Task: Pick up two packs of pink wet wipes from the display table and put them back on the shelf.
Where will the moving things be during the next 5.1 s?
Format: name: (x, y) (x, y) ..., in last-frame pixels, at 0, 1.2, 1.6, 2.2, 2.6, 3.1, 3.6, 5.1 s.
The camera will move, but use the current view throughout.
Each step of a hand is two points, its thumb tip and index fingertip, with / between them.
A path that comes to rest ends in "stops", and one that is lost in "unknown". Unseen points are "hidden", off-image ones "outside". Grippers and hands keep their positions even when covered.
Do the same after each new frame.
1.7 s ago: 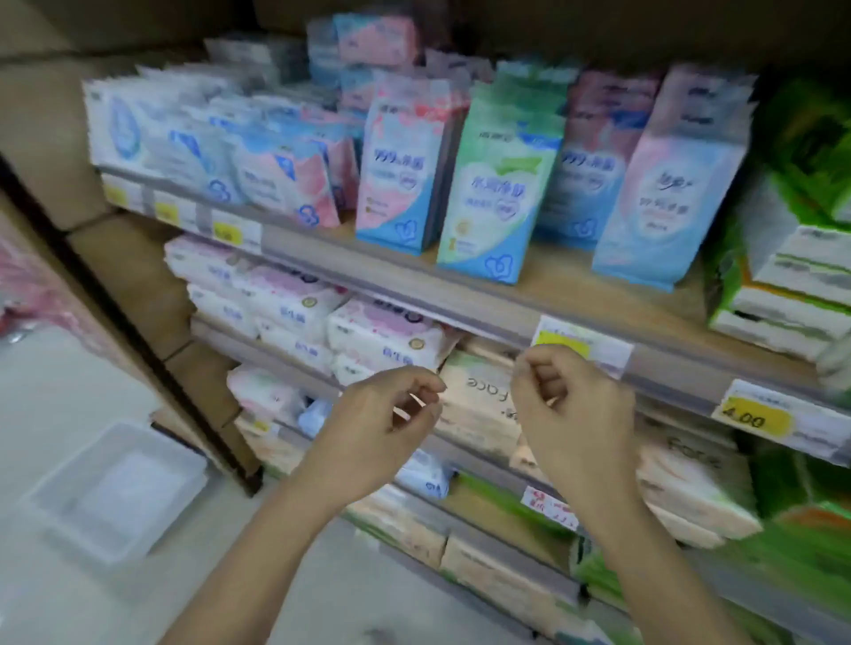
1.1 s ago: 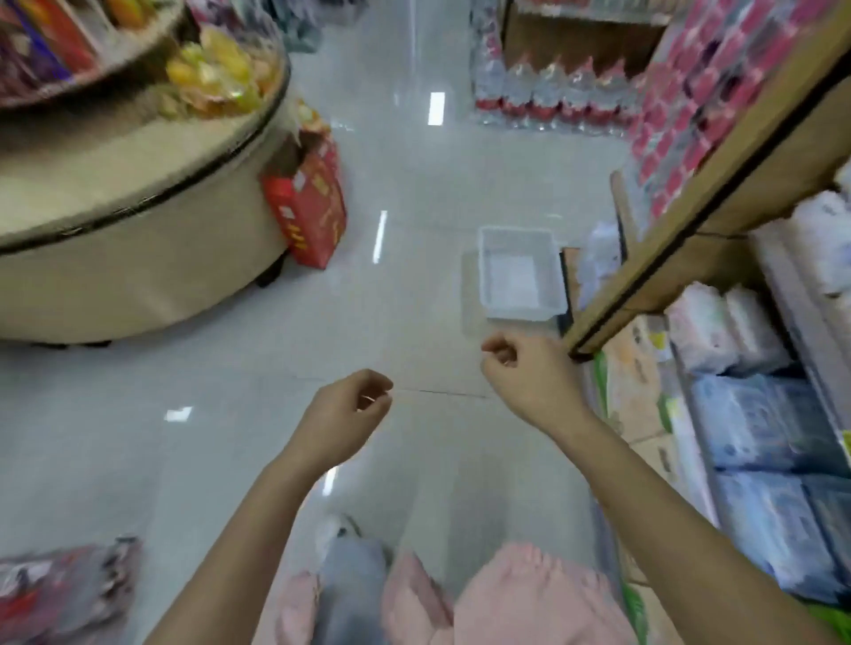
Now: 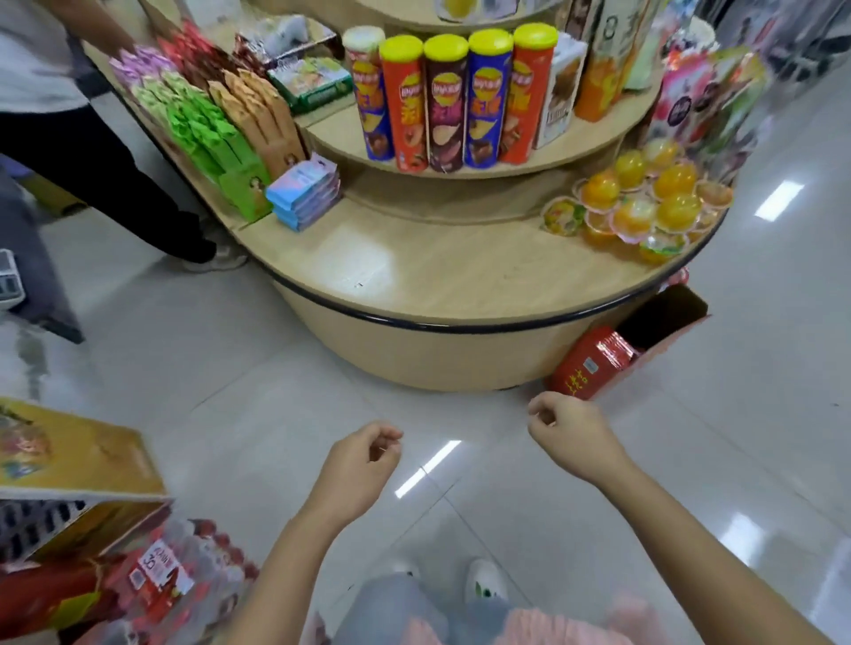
pink and blue wet wipes pack: (300, 182) (298, 176) (309, 189) (331, 210) (343, 216) (333, 215) (370, 250) hidden
pink and blue wet wipes pack: hidden hidden hidden (306, 185) (308, 194) (287, 194) (342, 194) hidden
left hand: (396, 440)/(404, 431) (276, 185)/(269, 177) (287, 197)/(287, 179) (301, 194)/(302, 191) (295, 196)/(290, 195) (269, 198)/(268, 184) (324, 199)/(335, 194) unknown
right hand: (529, 405)/(520, 401) (294, 182)/(306, 190) (298, 193)/(316, 203) (320, 206)/(329, 209) (334, 208)/(342, 212) (324, 209)/(334, 211) (361, 247)/(375, 248) unknown

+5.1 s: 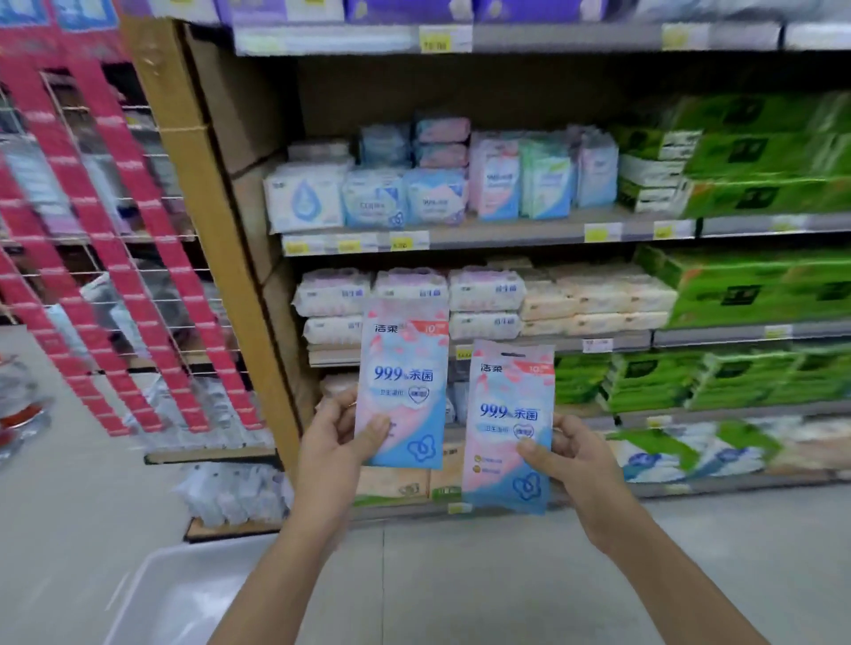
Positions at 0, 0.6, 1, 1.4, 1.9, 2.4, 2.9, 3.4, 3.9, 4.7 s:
pink and blue wet wipes pack: (509, 426) (578, 227) (620, 174) (630, 166) (596, 177) (571, 176) (573, 175) (572, 173) (569, 174) (574, 166)
pink and blue wet wipes pack: (403, 386) (505, 246) (566, 189) (597, 169) (572, 177) (548, 176) hidden hidden hidden hidden
left hand: (385, 420)/(380, 397) (496, 265)/(490, 255) (556, 206)/(548, 198) (604, 183)/(591, 181) (588, 199)/(571, 172) (568, 196)/(551, 172) (565, 193)/(558, 173) (561, 191)/(551, 161) (556, 195)/(559, 173) (572, 192)/(578, 179)
right hand: (521, 449)/(524, 427) (584, 242)/(587, 231) (624, 182)/(623, 182) (636, 176)/(636, 169) (595, 185)/(601, 172) (572, 186)/(574, 172) (575, 180)/(578, 173) (579, 188)/(585, 180) (575, 183)/(584, 180) (578, 194)/(576, 184)

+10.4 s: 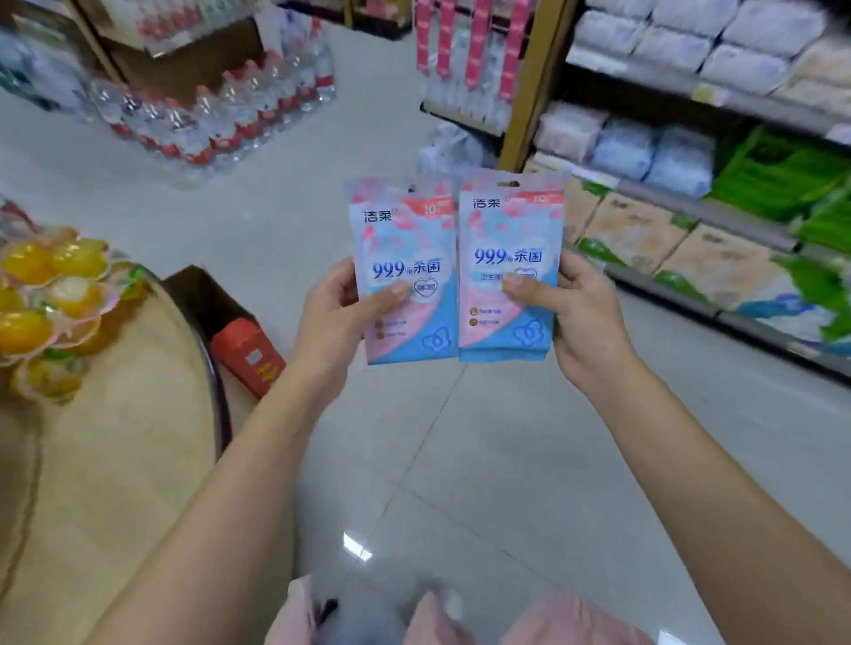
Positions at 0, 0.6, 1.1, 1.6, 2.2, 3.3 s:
pink and blue wet wipes pack: (509, 269) outside outside outside outside outside
pink and blue wet wipes pack: (406, 271) outside outside outside outside outside
left hand: (402, 291)/(402, 267) outside outside outside outside outside
right hand: (503, 288)/(512, 258) outside outside outside outside outside

